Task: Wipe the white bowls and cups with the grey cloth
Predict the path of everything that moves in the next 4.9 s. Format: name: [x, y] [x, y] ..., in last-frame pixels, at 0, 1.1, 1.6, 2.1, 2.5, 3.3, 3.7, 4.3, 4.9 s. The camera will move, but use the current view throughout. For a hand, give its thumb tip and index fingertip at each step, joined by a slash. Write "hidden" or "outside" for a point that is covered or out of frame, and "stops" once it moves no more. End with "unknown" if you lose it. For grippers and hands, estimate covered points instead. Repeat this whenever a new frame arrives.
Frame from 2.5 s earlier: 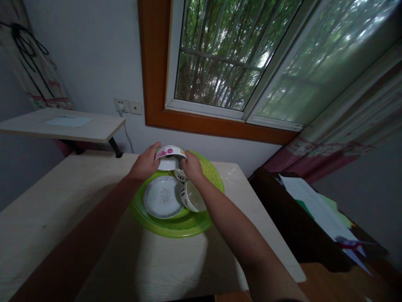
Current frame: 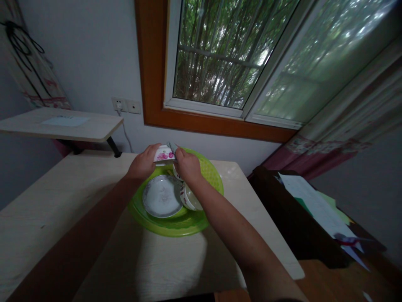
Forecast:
grey cloth: [173, 149] [175, 165] [176, 150] [175, 148] [175, 149] [178, 155] [174, 165] [179, 150] [175, 157]
right hand: [176, 160]/[174, 151] [178, 159]/[176, 159] [179, 158]/[175, 147] [178, 158]/[172, 144] [177, 159]/[172, 145] [177, 160]/[177, 153] [174, 160]/[173, 157] [180, 160]/[180, 156] [179, 157]/[178, 158]

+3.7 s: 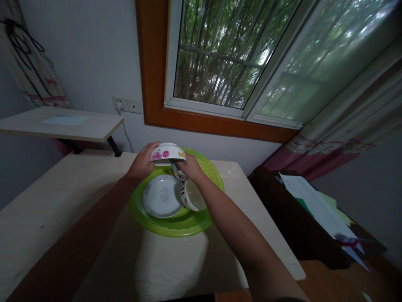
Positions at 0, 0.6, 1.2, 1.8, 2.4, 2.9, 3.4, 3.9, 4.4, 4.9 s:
grey cloth: [175, 164] [180, 150] [175, 157] [177, 162] [176, 160] [176, 158] [176, 160] [175, 158] [177, 157] [177, 162]
left hand: [153, 161]/[162, 144] [154, 162]/[164, 146] [159, 157]/[160, 149] [155, 159]/[160, 145] [155, 159]/[160, 148] [156, 157]/[158, 141] [155, 159]/[159, 152] [156, 155]/[157, 149] [154, 160]/[161, 149] [158, 160]/[173, 151]

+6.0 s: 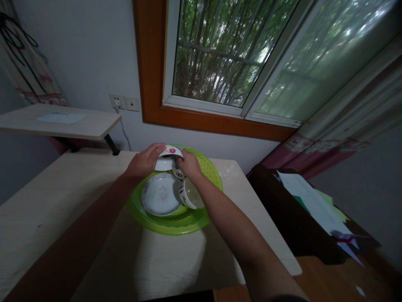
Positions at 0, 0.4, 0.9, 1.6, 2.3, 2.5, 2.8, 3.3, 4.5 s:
grey cloth: [175, 159] [175, 157] [174, 150] [169, 152] [176, 163] [176, 163] [176, 163] [177, 162] [174, 157]
left hand: [156, 159]/[167, 148] [156, 158]/[161, 146] [152, 158]/[158, 142] [150, 157]/[158, 143] [151, 160]/[160, 144] [151, 161]/[162, 144] [152, 161]/[162, 144] [157, 159]/[159, 144] [155, 155]/[157, 149]
right hand: [180, 158]/[178, 156] [179, 157]/[179, 157] [177, 158]/[173, 146] [174, 160]/[166, 144] [177, 160]/[177, 156] stops

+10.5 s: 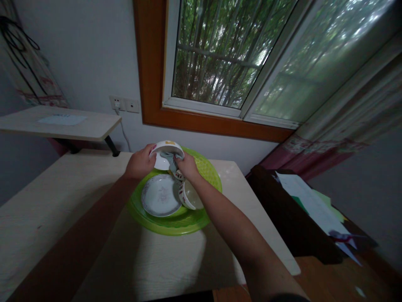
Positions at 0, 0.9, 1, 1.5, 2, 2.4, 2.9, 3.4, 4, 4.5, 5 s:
left hand: [155, 155]/[156, 146] [158, 156]/[154, 149] [158, 158]/[155, 151] [153, 156]/[156, 148] [155, 158]/[157, 145] [153, 156]/[159, 142] [154, 157]/[157, 145] [154, 157]/[158, 143] [153, 160]/[160, 145] [159, 152]/[163, 150] [158, 151]/[163, 152]

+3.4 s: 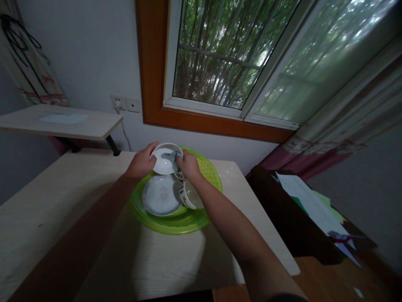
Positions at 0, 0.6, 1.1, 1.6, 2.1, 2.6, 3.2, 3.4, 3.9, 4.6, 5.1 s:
grey cloth: [173, 158] [172, 157] [171, 158] [172, 155] [174, 154] [171, 157] [174, 153] [175, 152] [188, 147] [185, 146] [178, 150]
left hand: [155, 157]/[159, 143] [154, 160]/[161, 145] [160, 152]/[163, 150] [159, 150]/[163, 152] [159, 150]/[163, 152] [162, 152]/[165, 152] [160, 149]/[164, 149] [159, 149]/[163, 149] [158, 148]/[161, 150] stops
right hand: [178, 155]/[178, 157] [177, 155]/[177, 155] [176, 155]/[177, 156] [176, 151]/[177, 152] [176, 152]/[177, 154] [174, 158]/[176, 159] [175, 150]/[176, 154] [177, 149]/[177, 153] [188, 145]/[188, 146] [193, 144]/[185, 142] [174, 154]/[179, 145]

